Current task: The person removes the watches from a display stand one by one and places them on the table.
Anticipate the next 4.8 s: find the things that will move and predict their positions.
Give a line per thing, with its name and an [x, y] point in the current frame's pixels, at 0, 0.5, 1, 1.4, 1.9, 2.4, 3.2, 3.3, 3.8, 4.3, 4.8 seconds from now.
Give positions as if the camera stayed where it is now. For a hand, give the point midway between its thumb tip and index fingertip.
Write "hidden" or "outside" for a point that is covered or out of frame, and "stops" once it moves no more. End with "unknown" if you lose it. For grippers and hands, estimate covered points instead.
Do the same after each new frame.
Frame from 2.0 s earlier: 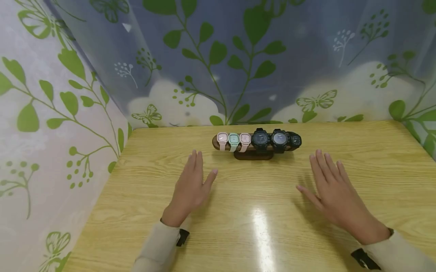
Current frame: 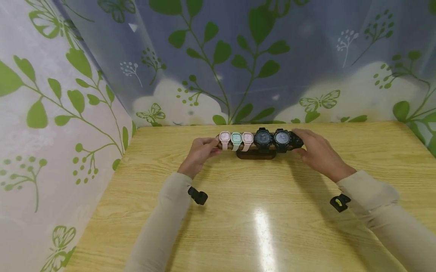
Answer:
slim black watch: [296, 140] [296, 140] [304, 142] [309, 145] [304, 160] [281, 173] [253, 174] [251, 174] [244, 174] [241, 174] [240, 174]
right hand: [289, 141] [289, 141] [297, 142] [304, 146] [302, 159] [282, 170] [256, 172] [254, 172] [248, 172] [245, 173] [256, 173]

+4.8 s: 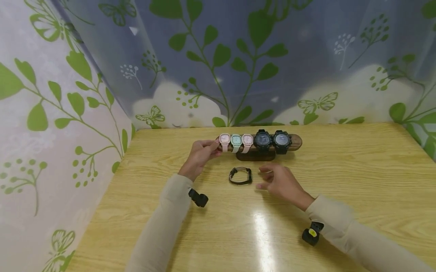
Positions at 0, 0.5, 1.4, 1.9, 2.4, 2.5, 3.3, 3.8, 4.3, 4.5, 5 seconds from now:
chunky black sports watch: [281, 141] [281, 141] [281, 141] [280, 141] [279, 141] [279, 141] [295, 141] [307, 144] [310, 157] [304, 163] [288, 169]
right hand: [256, 174] [282, 170] [290, 145] [278, 142] [276, 142] [276, 142] [290, 142] [301, 144] [304, 155] [298, 160] [286, 165]

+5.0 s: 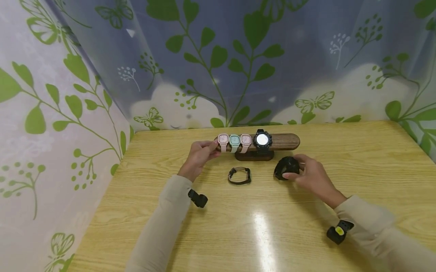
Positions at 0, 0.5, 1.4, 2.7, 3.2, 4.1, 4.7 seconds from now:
chunky black sports watch: [287, 168] [276, 170] [264, 173] stops
right hand: [285, 164] [276, 166] [265, 168] [284, 162] [294, 150] [269, 140] [256, 141]

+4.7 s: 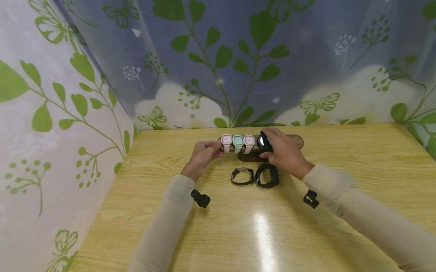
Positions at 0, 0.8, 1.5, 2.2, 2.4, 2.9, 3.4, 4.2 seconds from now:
chunky black sports watch: [264, 142] [265, 142] [277, 141] [294, 141] [300, 141] [314, 144] [317, 157] [301, 168]
right hand: [259, 142] [261, 141] [273, 141] [288, 140] [293, 140] [305, 144] [308, 155] [298, 162]

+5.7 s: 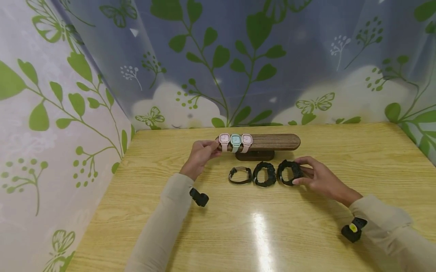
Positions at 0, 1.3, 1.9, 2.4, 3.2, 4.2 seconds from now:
pale pink square watch: [224, 140] [224, 140] [224, 140] [224, 140] [224, 140] [213, 140]
left hand: [219, 142] [219, 142] [219, 142] [219, 142] [227, 139] [217, 142]
right hand: [290, 169] [293, 151] [291, 138] stops

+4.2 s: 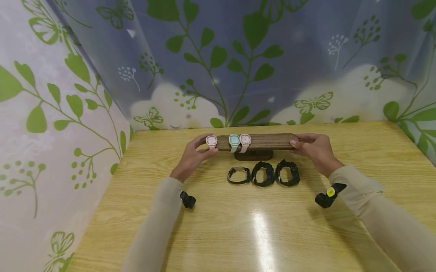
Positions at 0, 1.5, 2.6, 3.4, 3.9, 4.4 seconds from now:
pale pink square watch: [212, 141] [269, 181] [298, 199] [297, 199] [289, 200] [289, 200]
left hand: [216, 142] [266, 182] [295, 199] [293, 198] [275, 173] [244, 150]

